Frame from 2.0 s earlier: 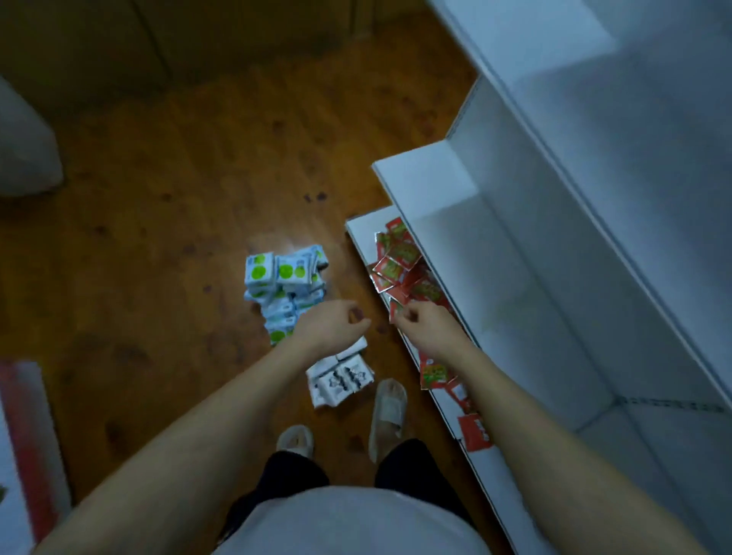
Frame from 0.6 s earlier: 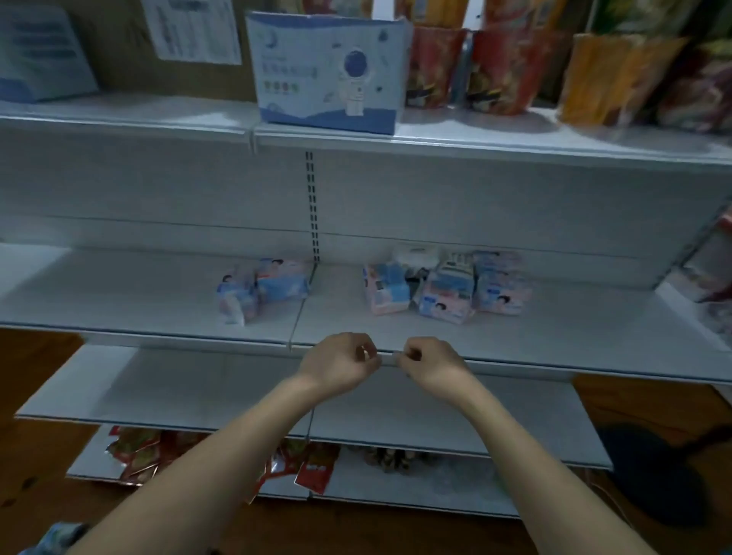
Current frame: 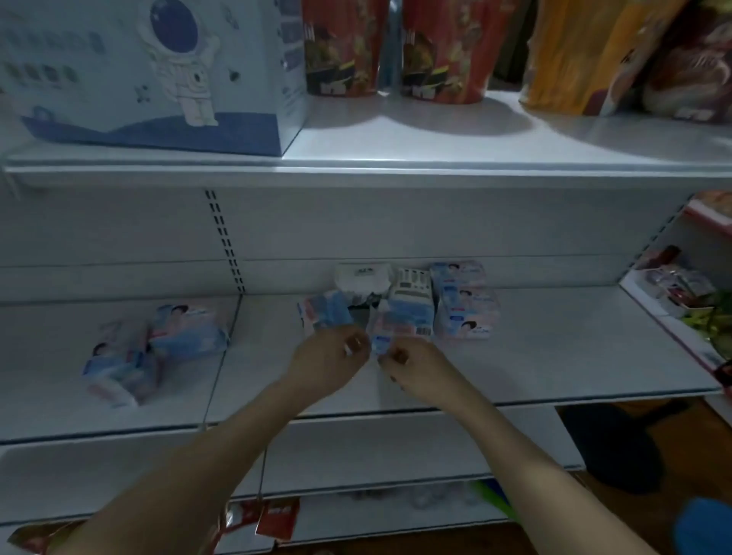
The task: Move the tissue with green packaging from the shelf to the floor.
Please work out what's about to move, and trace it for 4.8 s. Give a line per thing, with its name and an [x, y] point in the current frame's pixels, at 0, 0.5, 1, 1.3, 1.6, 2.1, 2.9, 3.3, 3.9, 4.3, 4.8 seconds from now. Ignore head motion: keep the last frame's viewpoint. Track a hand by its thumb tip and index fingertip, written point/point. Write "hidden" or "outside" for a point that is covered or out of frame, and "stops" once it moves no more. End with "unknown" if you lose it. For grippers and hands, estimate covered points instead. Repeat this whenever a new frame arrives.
white tissue pack with black print: [363, 280] [363, 280] [363, 286] [362, 289] [368, 291] [355, 258] [275, 552] outside outside outside outside
white tissue pack with black print: [413, 285] [413, 285] [393, 284] [390, 287] [392, 291] [399, 265] [324, 488] outside outside outside outside
left hand: [365, 344]/[367, 346] [379, 294]/[377, 261] [344, 295]/[358, 275] [353, 309]/[359, 271] [357, 304]/[362, 271] [358, 284]/[345, 244] outside/[224, 495] outside outside outside outside
right hand: [382, 359]/[396, 374] [406, 271]/[415, 262] [387, 297]/[404, 267] [383, 298]/[399, 268] [386, 304]/[402, 269] [391, 275]/[411, 239] [321, 541]/[292, 443] outside outside outside outside

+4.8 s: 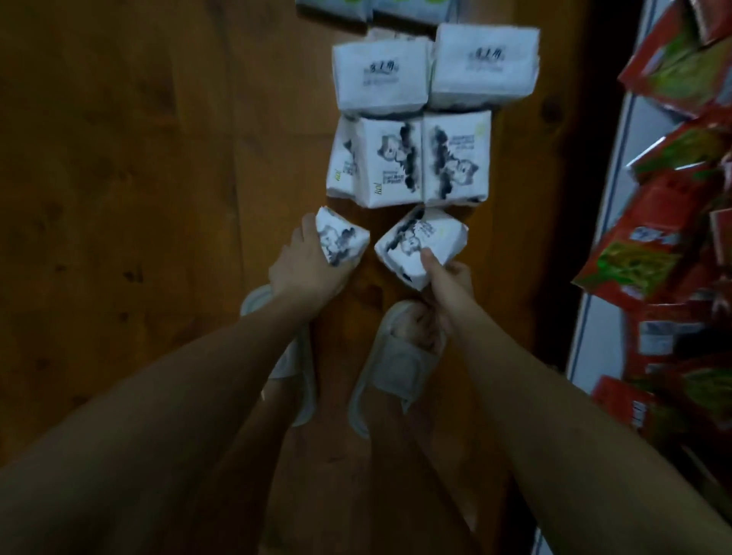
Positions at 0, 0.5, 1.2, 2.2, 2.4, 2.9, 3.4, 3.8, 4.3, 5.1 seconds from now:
left hand: [362, 256]/[316, 218] [351, 248]/[326, 194] unknown
right hand: [419, 251]/[428, 260] [453, 246]/[469, 242] unknown

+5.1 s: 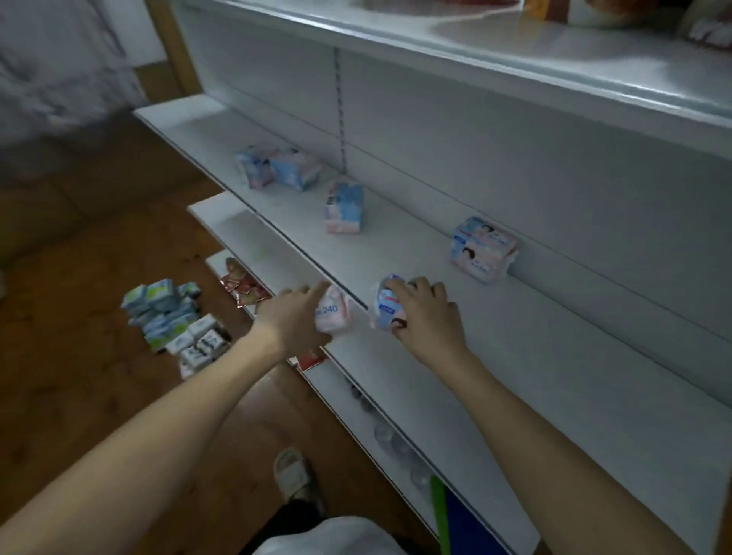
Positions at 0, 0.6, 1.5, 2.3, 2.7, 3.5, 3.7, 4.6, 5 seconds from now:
pink and blue pack: [331, 310] [119, 416] [175, 452] [215, 431] [209, 439] stops
pink and blue pack: [391, 304] [177, 389] [216, 407] [238, 420] stops
left hand: [333, 336]/[328, 285] [131, 437]/[93, 394] [182, 454]/[161, 449] [218, 440]/[204, 432] [190, 419]/[179, 409] [56, 307]/[53, 320] [42, 286]/[44, 298] [248, 244]/[249, 249] [316, 261]/[323, 261]
right hand: [398, 323]/[388, 282] [163, 423]/[176, 357] [209, 413]/[217, 391] [242, 413]/[242, 407] [225, 385]/[227, 380] [98, 298]/[107, 309] [84, 288]/[92, 302] [295, 256]/[306, 272] [352, 276]/[359, 277]

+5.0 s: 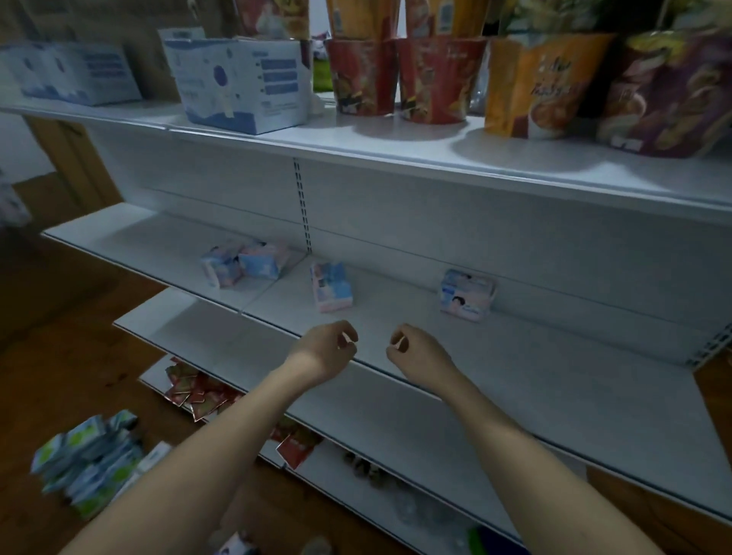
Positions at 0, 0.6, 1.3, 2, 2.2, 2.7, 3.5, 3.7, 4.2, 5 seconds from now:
pink and blue pack: [332, 286] [350, 291] [392, 280] [340, 359] [294, 414] outside outside outside outside outside
pink and blue pack: [467, 294] [449, 278] [446, 289] [418, 350] [377, 390] outside outside outside outside outside
left hand: [351, 344]/[356, 341] [334, 303]/[351, 270] [381, 295]/[388, 262] [355, 385]/[326, 343] [329, 435]/[283, 409] outside outside outside outside outside
right hand: [388, 348]/[392, 348] [437, 294]/[450, 272] [436, 304]/[450, 282] [409, 377]/[409, 336] [360, 405]/[370, 373] outside outside outside outside [210, 550]/[217, 550]

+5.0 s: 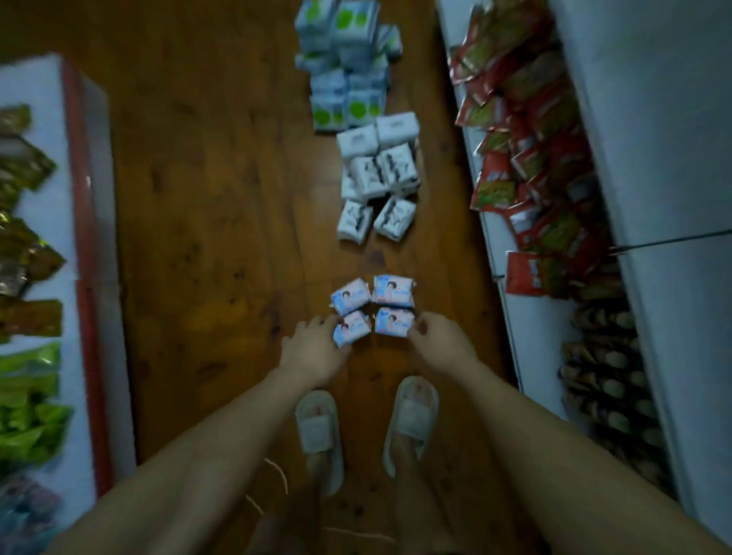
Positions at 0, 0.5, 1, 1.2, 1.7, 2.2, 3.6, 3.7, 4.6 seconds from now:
left hand: [352, 340]/[339, 318] [336, 489]/[319, 433] unknown
right hand: [409, 328]/[413, 334] [446, 535]/[472, 536] unknown

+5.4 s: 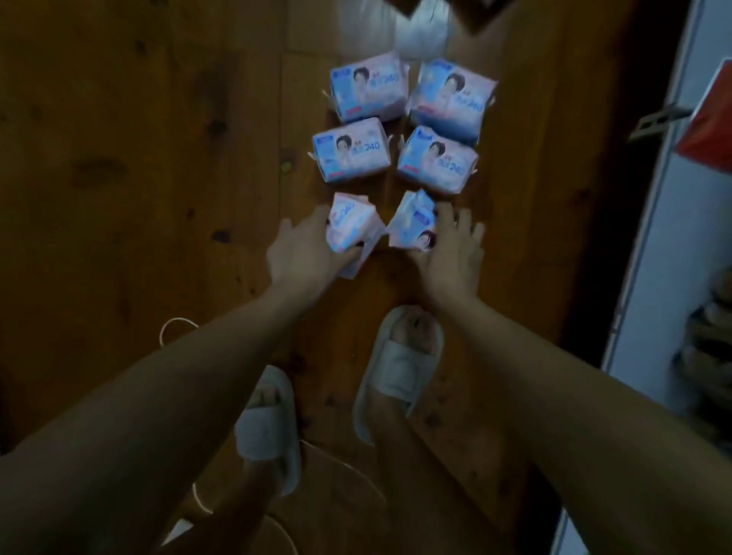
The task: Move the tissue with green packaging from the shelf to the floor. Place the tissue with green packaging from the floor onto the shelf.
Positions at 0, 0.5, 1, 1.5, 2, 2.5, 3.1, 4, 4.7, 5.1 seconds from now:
pink and blue pack: [353, 229] [364, 215] [360, 220] stops
pink and blue pack: [414, 223] [421, 214] [432, 221] stops
left hand: [361, 249]/[330, 214] [357, 235]/[339, 189] unknown
right hand: [413, 246]/[440, 204] [436, 233]/[444, 190] unknown

